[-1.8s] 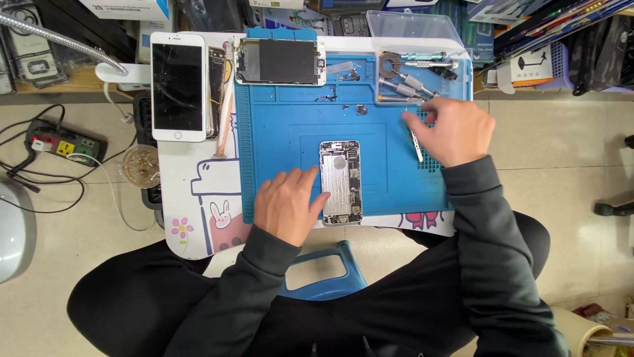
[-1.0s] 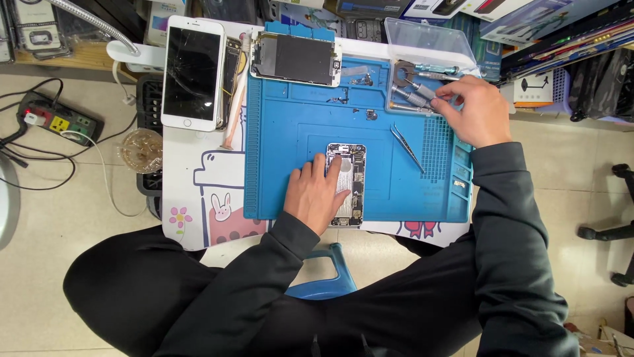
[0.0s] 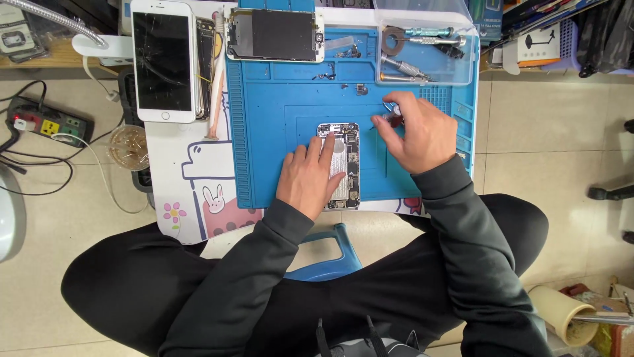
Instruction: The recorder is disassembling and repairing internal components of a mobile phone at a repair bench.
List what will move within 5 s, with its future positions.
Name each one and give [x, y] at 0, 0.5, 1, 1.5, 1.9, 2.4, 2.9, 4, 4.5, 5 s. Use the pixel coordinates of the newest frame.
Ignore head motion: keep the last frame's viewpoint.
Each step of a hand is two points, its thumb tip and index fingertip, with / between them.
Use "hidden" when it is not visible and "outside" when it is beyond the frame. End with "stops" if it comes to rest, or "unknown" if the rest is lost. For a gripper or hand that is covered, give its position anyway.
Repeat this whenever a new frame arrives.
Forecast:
grey precision screwdriver: [393, 115] [387, 111] [384, 110] [396, 108] [472, 40] [431, 59] [424, 59] stops
white and pink toothbrush: [216, 81] [216, 81] [216, 81] [216, 81] [216, 81] [217, 84] [319, 130] [313, 130] [297, 121] [286, 158]
opened phone chassis: [339, 166] [339, 166] [339, 166] [339, 166] [339, 166] [339, 166] [334, 163] [347, 157] [351, 156] [349, 161]
left hand: [342, 172]/[330, 134] [341, 171]/[329, 133] [341, 171]/[329, 134] [302, 140]/[286, 116] [247, 127]/[223, 119] [240, 129]/[229, 119] [307, 191]/[307, 181] [343, 204]/[348, 183] stops
right hand: [377, 114]/[387, 99] [374, 113]/[385, 94] [372, 116]/[379, 90] [380, 109]/[394, 84] [460, 51]/[475, 17] [422, 62]/[419, 48] [333, 144]/[316, 129] [317, 140]/[315, 138] [299, 137]/[289, 136] [286, 153]/[283, 157]

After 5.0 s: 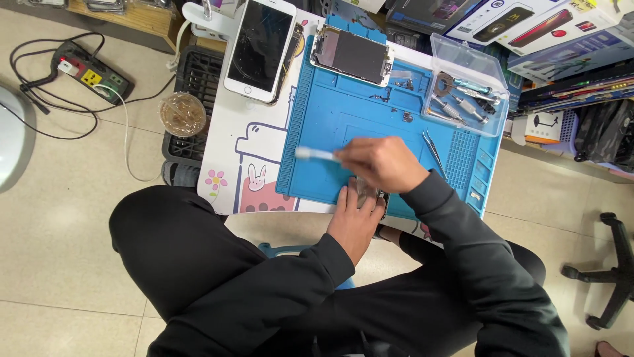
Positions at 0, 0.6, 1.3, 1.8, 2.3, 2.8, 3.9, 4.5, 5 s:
white and pink toothbrush: [343, 157] [357, 146] [359, 167] [390, 115] [383, 131] [384, 143] [404, 157] [392, 154] [384, 151]
left hand: [371, 216]/[380, 197] [371, 219]/[382, 197] [369, 222]/[381, 198] [370, 220]/[382, 197] [368, 222]/[382, 197] [369, 225]/[382, 197] [373, 218]/[375, 213] [376, 219]/[377, 219] [380, 220]/[380, 216]
right hand: [348, 151]/[343, 154] [362, 151]/[358, 152] [362, 162]/[356, 162] [382, 126]/[377, 122] [385, 132]/[380, 128] [383, 148]/[378, 145] [405, 167]/[402, 161] [390, 166]/[387, 161] [383, 164]/[377, 160]

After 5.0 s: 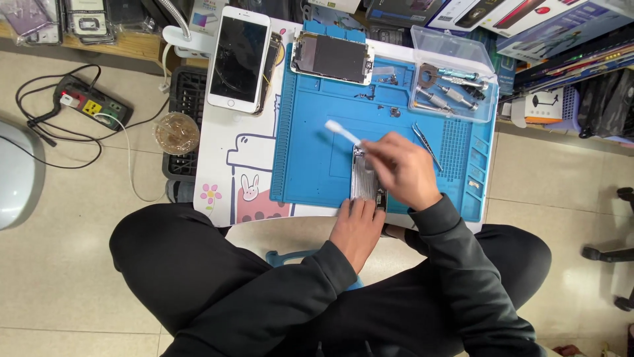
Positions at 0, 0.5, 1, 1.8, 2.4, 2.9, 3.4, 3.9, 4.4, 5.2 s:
white and pink toothbrush: [365, 147] [356, 165] [369, 142] [335, 135] [351, 167] [358, 194] [359, 200] [356, 200] [360, 181] [328, 197]
left hand: [373, 215]/[372, 212] [367, 218]/[366, 217] [369, 221]/[369, 218] [370, 224]/[368, 216] [367, 231]/[366, 213] [363, 239]/[370, 212] [368, 246]/[373, 218] [365, 245]/[370, 219] [366, 244]/[370, 219] [363, 250]/[371, 220]
right hand: [366, 160]/[360, 157] [358, 165]/[354, 163] [367, 152]/[359, 147] [339, 146]/[332, 144] [347, 182]/[338, 178] [362, 196]/[355, 193] [362, 198]/[355, 195] [359, 198]/[352, 195] [362, 193]/[355, 190] [332, 201]/[326, 197]

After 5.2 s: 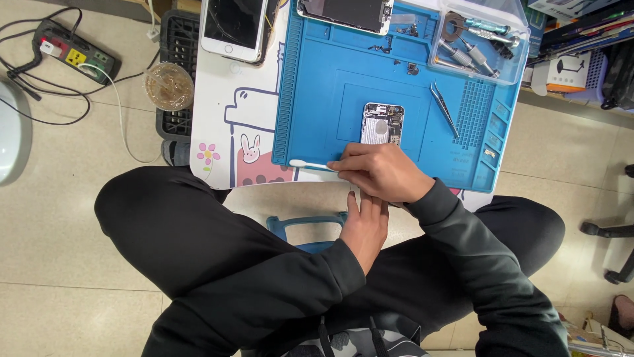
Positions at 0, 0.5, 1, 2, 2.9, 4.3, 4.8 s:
grey precision screwdriver: [477, 57] [477, 57] [477, 57] [477, 57] [477, 57] [477, 57] [486, 68]
white and pink toothbrush: [339, 168] [349, 182] [345, 180] [376, 173] [311, 107] [281, 78] [281, 78]
left hand: [371, 224]/[381, 194] [372, 228]/[382, 196] [373, 227]/[382, 197] [373, 222]/[381, 195] [380, 218]/[382, 189] [385, 171]/[375, 130] [378, 174]/[375, 125]
right hand: [343, 172]/[336, 168] [352, 178]/[345, 178] [353, 180]/[343, 180] [382, 169]/[377, 167] [314, 105]/[318, 83] [466, 118]/[472, 121] [488, 80]/[491, 70]

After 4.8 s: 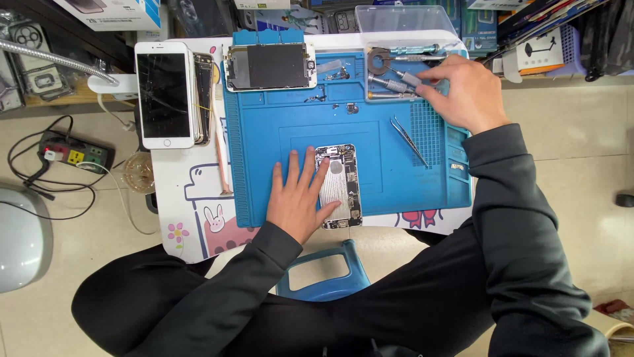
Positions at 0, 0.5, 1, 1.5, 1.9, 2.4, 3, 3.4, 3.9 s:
grey precision screwdriver: [411, 79] [414, 92] [377, 128] [345, 133] [338, 139] [343, 133] [345, 133] stops
right hand: [421, 88]/[423, 77] [420, 97]/[420, 83] [368, 135]/[375, 131] [339, 141]/[336, 129] [331, 143]/[332, 135] [335, 141]/[334, 134] [337, 141]/[335, 131] stops

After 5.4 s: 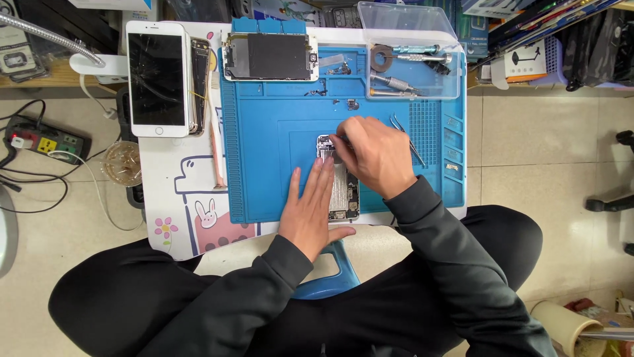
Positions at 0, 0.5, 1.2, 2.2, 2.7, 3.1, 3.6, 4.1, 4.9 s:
grey precision screwdriver: [342, 139] [345, 143] hidden hidden hidden [347, 143] [343, 146] [342, 142] [368, 132]
left hand: [358, 233]/[332, 174] [344, 204]/[327, 208] [389, 276]/[398, 267] [399, 271]/[384, 272] [328, 180]/[319, 150] [328, 182]/[321, 151] [329, 182]/[322, 149] [328, 180]/[321, 147] [316, 157]/[313, 151]
right hand: [335, 135]/[342, 135] [340, 142]/[343, 137] [348, 141]/[345, 130] [353, 143]/[346, 135] [348, 134]/[340, 131] [340, 144]/[339, 133] [339, 147]/[339, 134] [341, 147]/[341, 135] [353, 136]/[373, 111]

